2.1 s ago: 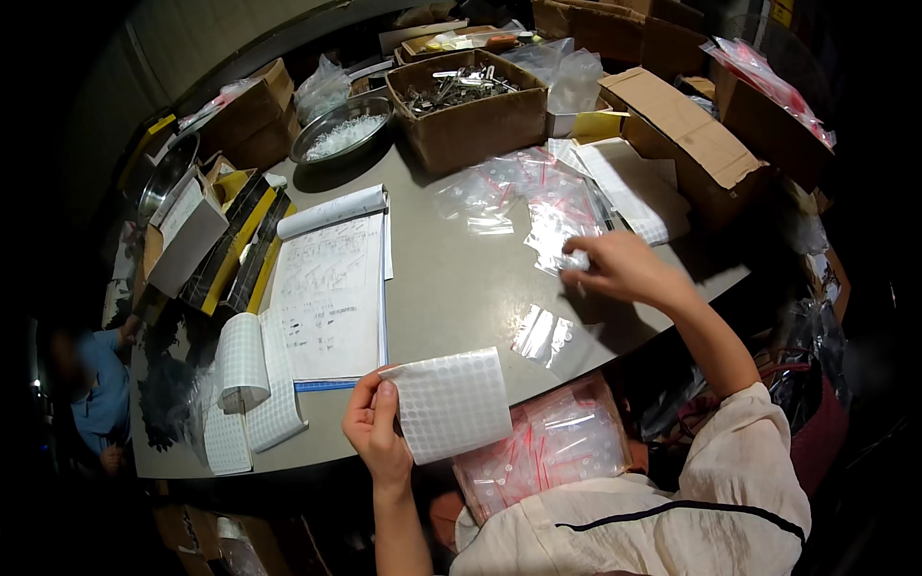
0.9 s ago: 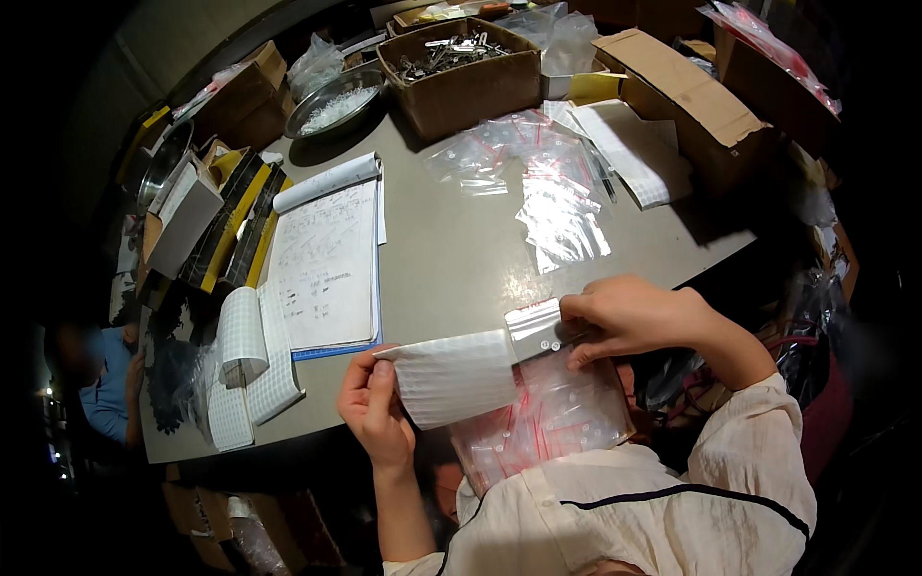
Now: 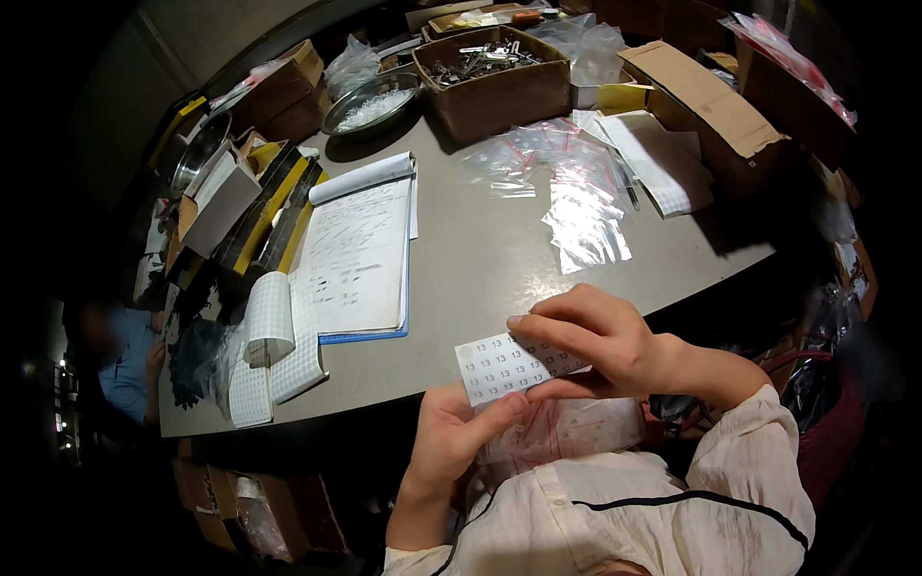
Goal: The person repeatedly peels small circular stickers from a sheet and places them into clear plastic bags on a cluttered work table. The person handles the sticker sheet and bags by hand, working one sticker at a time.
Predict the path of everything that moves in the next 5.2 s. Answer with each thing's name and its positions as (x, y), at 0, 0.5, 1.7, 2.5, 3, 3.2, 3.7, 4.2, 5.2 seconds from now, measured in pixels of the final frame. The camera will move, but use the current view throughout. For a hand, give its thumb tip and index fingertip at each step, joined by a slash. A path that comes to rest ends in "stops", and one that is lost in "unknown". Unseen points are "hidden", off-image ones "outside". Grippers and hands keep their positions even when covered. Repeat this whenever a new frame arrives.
white sheet of round stickers: (504, 367) (514, 381) (483, 369) (468, 369) (462, 384) (475, 385) (521, 381) (517, 363) (504, 358)
small clear zip bag: (588, 249) (588, 249) (577, 247) (576, 278) (577, 279) (564, 326) hidden hidden hidden
small clear zip bag: hidden hidden hidden hidden hidden hidden hidden (572, 197) (572, 217)
left hand: (517, 405)/(524, 373) (501, 391)/(488, 347) (435, 339)/(429, 346) (415, 346)/(410, 352) (403, 354)/(407, 351) (418, 360)/(420, 356) (499, 361)/(496, 356) (481, 331)/(482, 333) (452, 329)/(451, 327)
right hand: (536, 391)/(525, 327) (558, 384)/(552, 374) (596, 250)/(602, 244) (602, 297)/(595, 279) (597, 296)/(612, 260) (590, 369)/(599, 323) (553, 354)/(524, 337) (555, 311)/(544, 297) (592, 225)/(593, 211)

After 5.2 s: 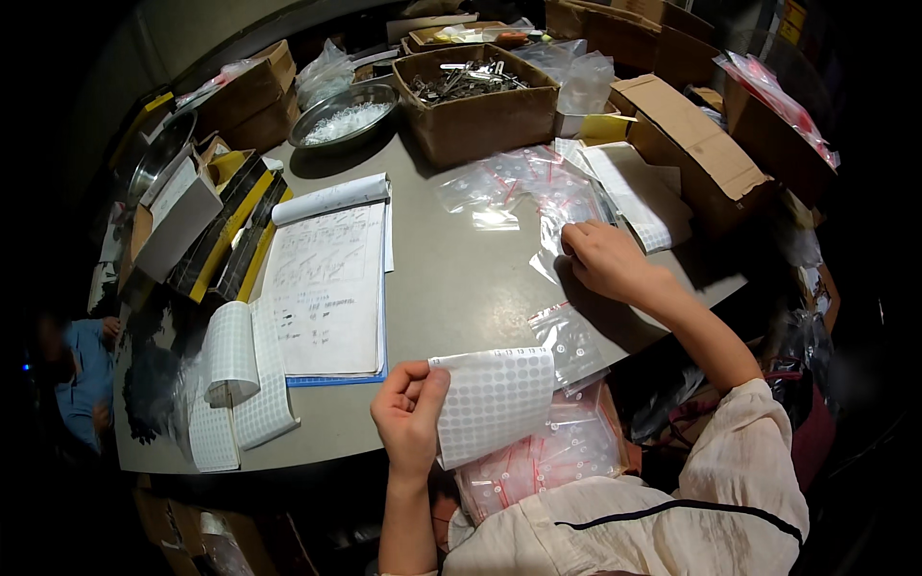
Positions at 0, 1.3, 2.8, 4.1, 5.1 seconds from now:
white sheet of round stickers: (493, 403) (532, 411) (458, 426) (497, 440) (468, 425)
small clear zip bag: hidden (575, 235) (526, 339) hidden hidden
small clear zip bag: hidden hidden (529, 309) (529, 309) (518, 349)
left hand: (437, 373)/(435, 371) (481, 376)/(480, 371) (376, 410)/(380, 400) (467, 420)/(466, 408) (430, 393)/(429, 386)
right hand: (573, 259)/(576, 245) (540, 353)/(532, 342) (551, 341)/(552, 329) (519, 406)/(517, 387) (552, 349)/(560, 320)

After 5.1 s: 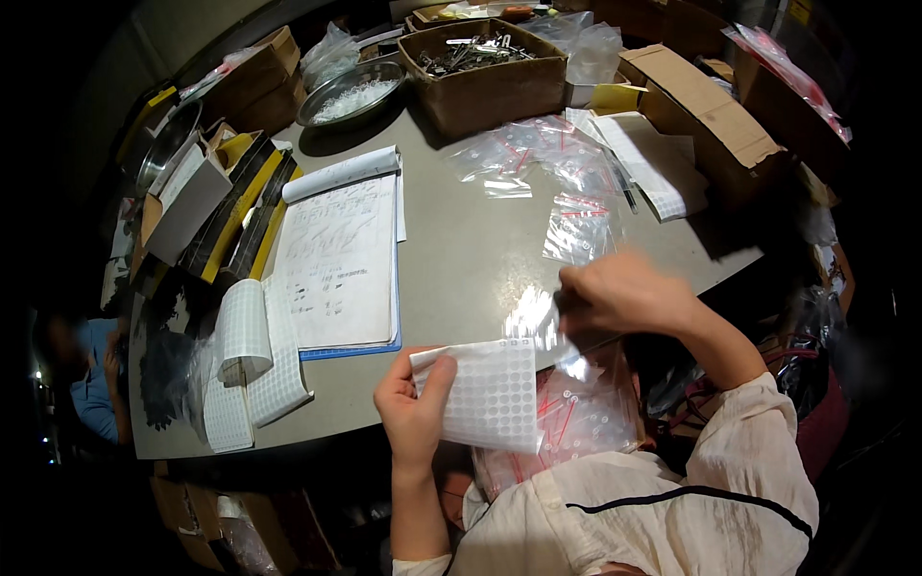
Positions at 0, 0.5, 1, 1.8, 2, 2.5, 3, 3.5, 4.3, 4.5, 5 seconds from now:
white sheet of round stickers: (484, 393) (479, 390) (476, 392) (487, 394) (490, 391) (485, 387) (480, 387) (484, 393) (483, 386) (482, 387) (514, 392)
small clear zip bag: (575, 242) (575, 242) (567, 313) hidden hidden hidden hidden hidden hidden hidden hidden
small clear zip bag: hidden (577, 249) (577, 249) (577, 249) (567, 251) (563, 344) hidden hidden hidden hidden hidden
small clear zip bag: hidden hidden hidden hidden hidden hidden hidden (587, 229) (575, 221) (552, 328) hidden
left hand: (445, 360)/(444, 353) (431, 359)/(432, 354) (431, 359)/(431, 354) (455, 361)/(454, 356) (457, 358)/(456, 352) (444, 357)/(442, 350) (436, 357)/(433, 352) (442, 360)/(440, 354) (440, 357)/(438, 348) (433, 363)/(432, 351) (492, 392)/(484, 361)
right hand: (569, 317)/(577, 287) (591, 346)/(588, 316) (594, 313)/(604, 278) (555, 326)/(550, 310) (586, 245)/(593, 239) (583, 275)/(592, 249) (594, 258)/(608, 231) (543, 348)/(541, 325) (595, 240)/(611, 222) (577, 326)/(589, 287) (540, 382)/(516, 349)

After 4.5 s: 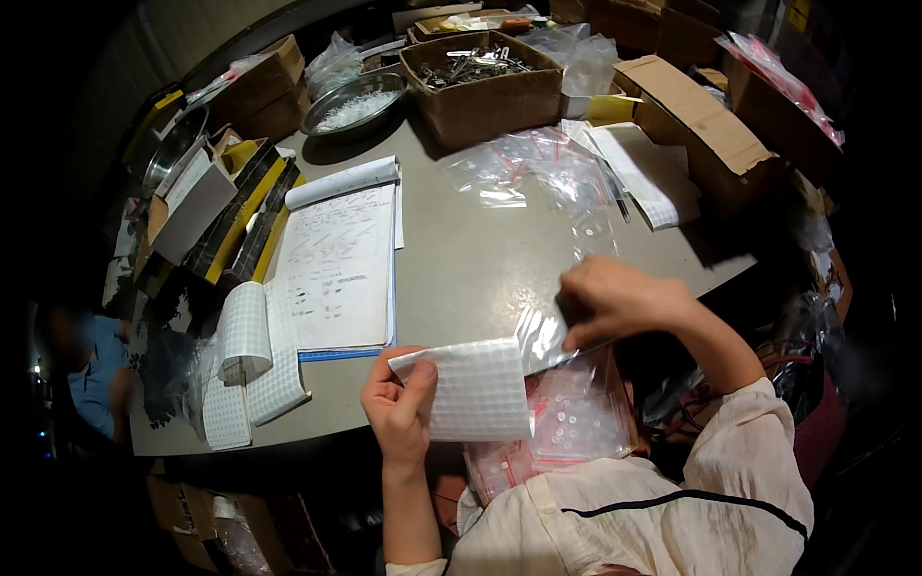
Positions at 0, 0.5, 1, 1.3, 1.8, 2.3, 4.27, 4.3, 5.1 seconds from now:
white sheet of round stickers: (473, 390) (502, 394) (497, 392) (500, 394) (529, 391) (524, 380) (479, 351) (481, 351) (521, 376)
small clear zip bag: hidden hidden hidden hidden hidden (597, 201) (556, 238) (553, 259) (584, 307)
left hand: (426, 366)/(424, 355) (481, 394)/(473, 364) (505, 408)/(484, 369) (506, 405)/(490, 380) (502, 378)/(493, 375) (499, 334)/(493, 337) (407, 320)/(420, 319) (407, 320)/(420, 319) (465, 340)/(481, 334)
right hand: (568, 333)/(580, 295) (527, 384)/(505, 353) (538, 403)/(529, 353) (542, 398)/(546, 369) (550, 364)/(537, 331) (552, 346)/(542, 331) (578, 246)/(596, 210) (578, 256)/(592, 219) (564, 291)/(574, 277)

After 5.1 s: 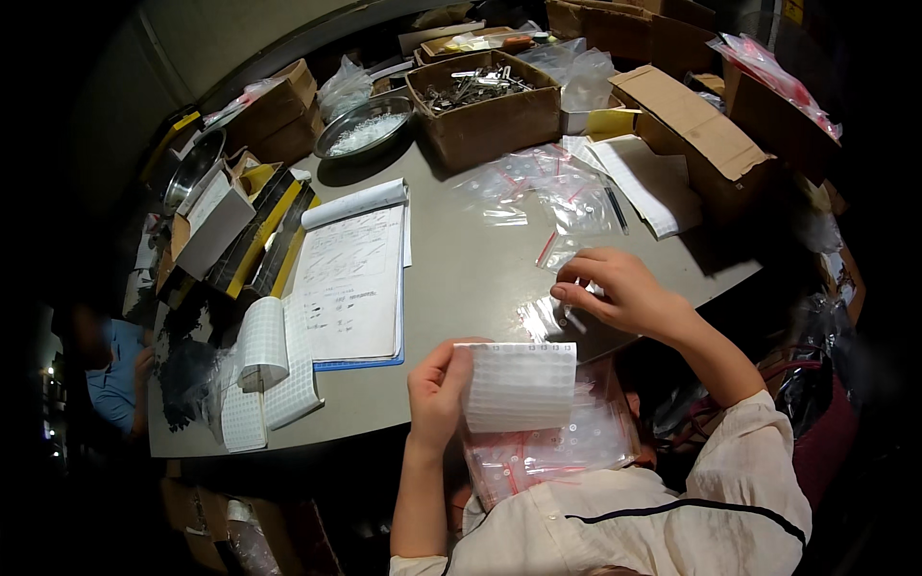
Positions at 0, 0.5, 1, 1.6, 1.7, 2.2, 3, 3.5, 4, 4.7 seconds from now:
white sheet of round stickers: (519, 386) (524, 397) (508, 386) (484, 396) (485, 394) (481, 392) (509, 404) (511, 410) (511, 397) (503, 402)
small clear zip bag: (566, 252) (566, 252) (566, 250) (570, 333) (570, 333) (570, 333) hidden hidden hidden hidden
small clear zip bag: hidden hidden hidden (578, 216) (578, 216) (565, 258) hidden hidden hidden hidden
small clear zip bag: hidden hidden hidden hidden hidden hidden (564, 211) (564, 211) (565, 207) (557, 277)
left hand: (465, 352)/(481, 347) (484, 365)/(490, 364) (455, 346)/(461, 365) (419, 353)/(436, 359) (419, 356)/(438, 358) (414, 353)/(432, 356) (466, 363)/(474, 353) (464, 359)/(472, 359) (459, 355)/(469, 365) (441, 363)/(459, 364)
right hand: (561, 305)/(571, 290) (569, 368)/(547, 345) (585, 266)/(590, 254) (587, 279)/(615, 268) (586, 313)/(608, 289) (585, 272)/(586, 251) (510, 355)/(505, 337) (507, 362)/(492, 347) (580, 219)/(581, 208) (580, 325)/(578, 312)

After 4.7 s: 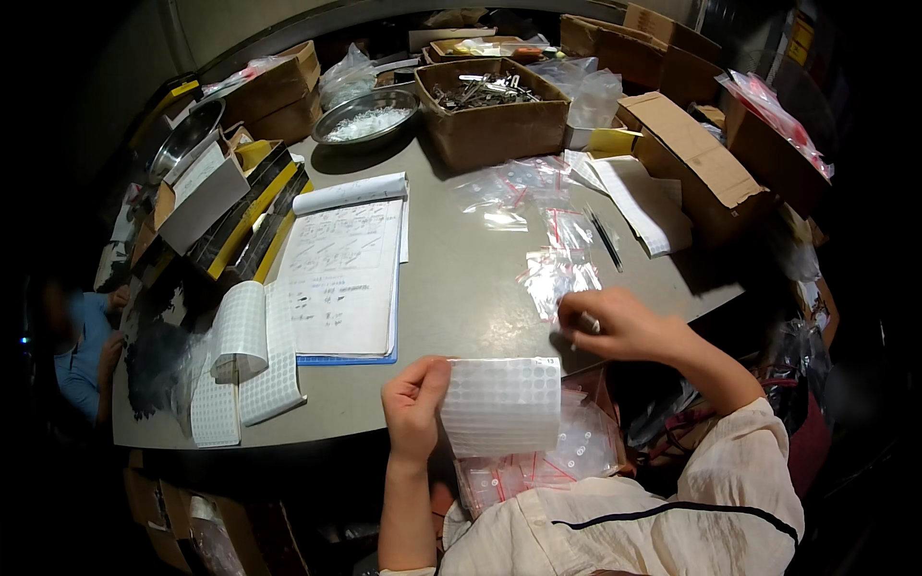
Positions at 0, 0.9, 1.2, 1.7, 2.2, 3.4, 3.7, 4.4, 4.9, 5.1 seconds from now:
white sheet of round stickers: (500, 406) (423, 471) (427, 465) (421, 466) (503, 408) (443, 446) (458, 428) (448, 435) (508, 411) (508, 416)
small clear zip bag: (556, 285) (541, 346) (531, 345) (527, 342) hidden hidden hidden hidden hidden hidden
small clear zip bag: (566, 268) (566, 268) (566, 268) (566, 268) (566, 268) (566, 268) (524, 328) (531, 375) hidden hidden
left hand: (439, 363)/(455, 366) (354, 359)/(393, 382) (355, 360)/(395, 381) (355, 360)/(394, 376) (456, 362)/(470, 356) (382, 362)/(414, 373) (391, 363)/(415, 368) (381, 362)/(405, 366) (458, 359)/(463, 378) (455, 363)/(460, 387)
right hand: (576, 334)/(574, 321) (562, 362)/(575, 332) (557, 365)/(561, 343) (554, 356)/(565, 323) (536, 342)/(532, 323) (539, 314)/(533, 299) (544, 317)/(543, 301) (579, 362)/(552, 353) (530, 347)/(517, 331) (487, 360)/(474, 344)

